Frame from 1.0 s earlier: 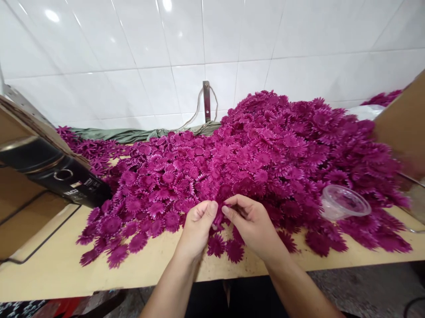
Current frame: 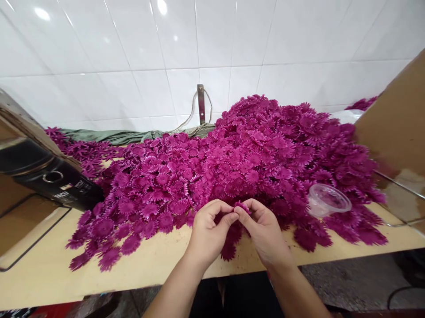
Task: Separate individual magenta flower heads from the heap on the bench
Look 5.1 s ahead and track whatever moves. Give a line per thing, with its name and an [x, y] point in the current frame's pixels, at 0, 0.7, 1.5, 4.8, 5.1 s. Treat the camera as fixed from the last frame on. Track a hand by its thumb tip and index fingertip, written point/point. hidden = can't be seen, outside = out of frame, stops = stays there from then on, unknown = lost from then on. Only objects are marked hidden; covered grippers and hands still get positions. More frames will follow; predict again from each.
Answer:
left hand: [237, 214]/[237, 218] [221, 214]/[225, 204] [213, 205]/[218, 198] [182, 138]/[186, 147] [211, 169]/[212, 163]
right hand: [233, 207]/[241, 214] [236, 209]/[244, 220] [240, 208]/[242, 215] [257, 204]/[250, 202] [209, 184]/[208, 182]

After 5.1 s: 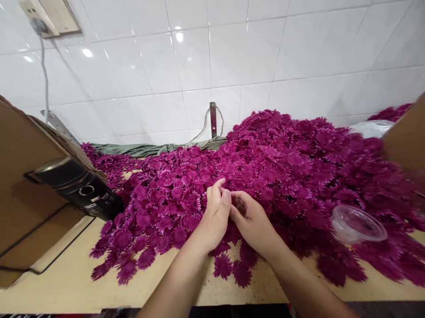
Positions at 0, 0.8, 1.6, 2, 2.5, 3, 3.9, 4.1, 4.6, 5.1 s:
small stack of magenta flower heads: hidden hidden hidden [241, 205] [235, 202] [239, 206] [239, 213] [240, 213] [231, 202] [208, 188]
left hand: [226, 189]/[226, 180] [245, 227]/[252, 229] [256, 219]/[257, 209] [252, 203]/[252, 205] [234, 205]/[238, 208] [239, 210]/[236, 208] [240, 205]/[230, 218] [236, 206]/[229, 221] [235, 205]/[235, 203] [213, 191]/[208, 178]
right hand: [223, 203]/[222, 200] [337, 213]/[351, 222] [286, 199]/[288, 206] [249, 194]/[253, 208] [247, 191]/[250, 209] [245, 208]/[247, 219] [240, 217]/[241, 221] [240, 214]/[236, 212] [236, 198]/[236, 212] [237, 200]/[244, 214]

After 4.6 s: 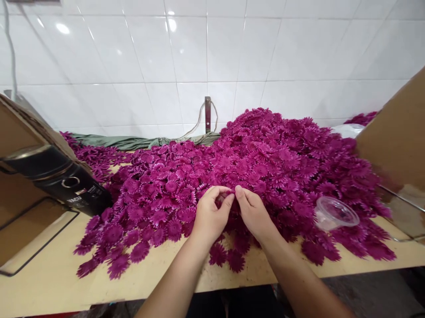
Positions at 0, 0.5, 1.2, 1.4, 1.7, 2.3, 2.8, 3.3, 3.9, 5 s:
small stack of magenta flower heads: [227, 193] [204, 180] [224, 194] [221, 192] [220, 186] [210, 181] [211, 192] [206, 190] [201, 185] [192, 188]
left hand: [232, 196]/[231, 194] [209, 183]/[205, 171] [225, 194]/[226, 193] [225, 189]/[217, 202] [224, 187]/[219, 199] [215, 181]/[210, 196] [219, 190]/[213, 200] [209, 184]/[212, 200] [208, 184]/[202, 195] [198, 188]/[193, 194]
right hand: [233, 189]/[232, 203] [233, 191]/[239, 205] [221, 202]/[224, 189] [219, 198]/[218, 190] [224, 184]/[221, 188] [218, 178]/[213, 169] [229, 167]/[224, 167] [212, 196]/[208, 192] [214, 182]/[206, 176] [230, 168]/[229, 153]

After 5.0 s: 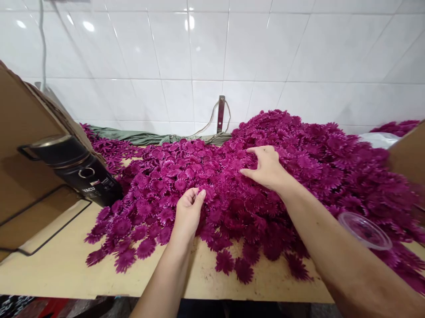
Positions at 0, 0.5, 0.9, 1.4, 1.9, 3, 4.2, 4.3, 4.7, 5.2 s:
small stack of magenta flower heads: [203, 190] [198, 188] [204, 191] [227, 188] [224, 186] [222, 183] [225, 193] [219, 194] [216, 192] [225, 185]
left hand: [210, 190]/[203, 196] [201, 187]/[196, 200] [210, 190]/[204, 199] [234, 191]/[236, 186] [225, 192]/[228, 180] [227, 188]/[226, 187] [230, 197]/[228, 189] [230, 200]/[223, 184] [224, 194]/[222, 190] [229, 190]/[228, 180]
right hand: [243, 172]/[243, 156] [228, 188]/[227, 189] [235, 177]/[235, 174] [227, 177]/[234, 179] [231, 185]/[232, 186] [225, 186]/[227, 176] [228, 192]/[220, 189] [235, 185]/[226, 183] [246, 165]/[242, 163] [223, 175]/[231, 181]

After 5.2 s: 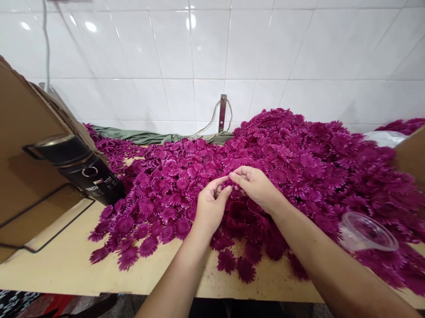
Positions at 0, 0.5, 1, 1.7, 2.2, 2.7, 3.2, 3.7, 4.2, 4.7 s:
small stack of magenta flower heads: [226, 184] [213, 186] [222, 189] [214, 191] [217, 189] [216, 188] [218, 184] [212, 189] [218, 183] [197, 186]
left hand: [231, 189]/[230, 179] [219, 188]/[216, 182] [230, 189]/[222, 199] [225, 194]/[221, 197] [229, 187]/[222, 199] [223, 185]/[214, 200] [227, 189]/[220, 197] [220, 187]/[217, 191] [218, 187]/[218, 189] [201, 188]/[197, 179]
right hand: [224, 174]/[233, 180] [246, 157]/[251, 156] [219, 199]/[218, 193] [252, 158]/[243, 154] [221, 192]/[217, 192] [239, 174]/[234, 166] [218, 184]/[224, 184] [238, 172]/[243, 158] [227, 181]/[228, 188] [231, 173]/[236, 174]

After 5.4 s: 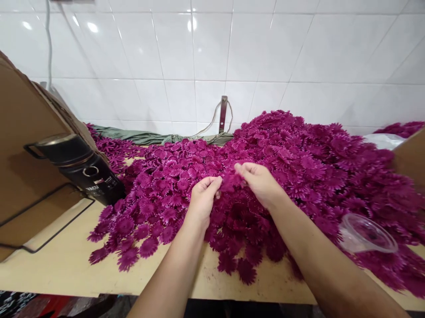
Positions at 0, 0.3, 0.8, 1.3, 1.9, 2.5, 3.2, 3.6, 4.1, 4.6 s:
small stack of magenta flower heads: [218, 185] [214, 182] [220, 183] [210, 183] [217, 183] [227, 185] [223, 182] [229, 186] [227, 186] [226, 179]
left hand: [220, 176]/[215, 184] [219, 174]/[211, 187] [226, 183]/[225, 176] [217, 178]/[212, 182] [220, 177]/[223, 182] [234, 193]/[234, 180] [231, 187]/[228, 176] [229, 182]/[225, 193] [234, 188]/[230, 181] [234, 182]/[228, 173]
right hand: [238, 160]/[248, 176] [245, 159]/[252, 153] [230, 176]/[242, 187] [234, 171]/[240, 180] [230, 176]/[238, 182] [229, 180]/[247, 188] [252, 164]/[257, 154] [226, 192]/[227, 188] [228, 192]/[231, 182] [239, 179]/[242, 176]

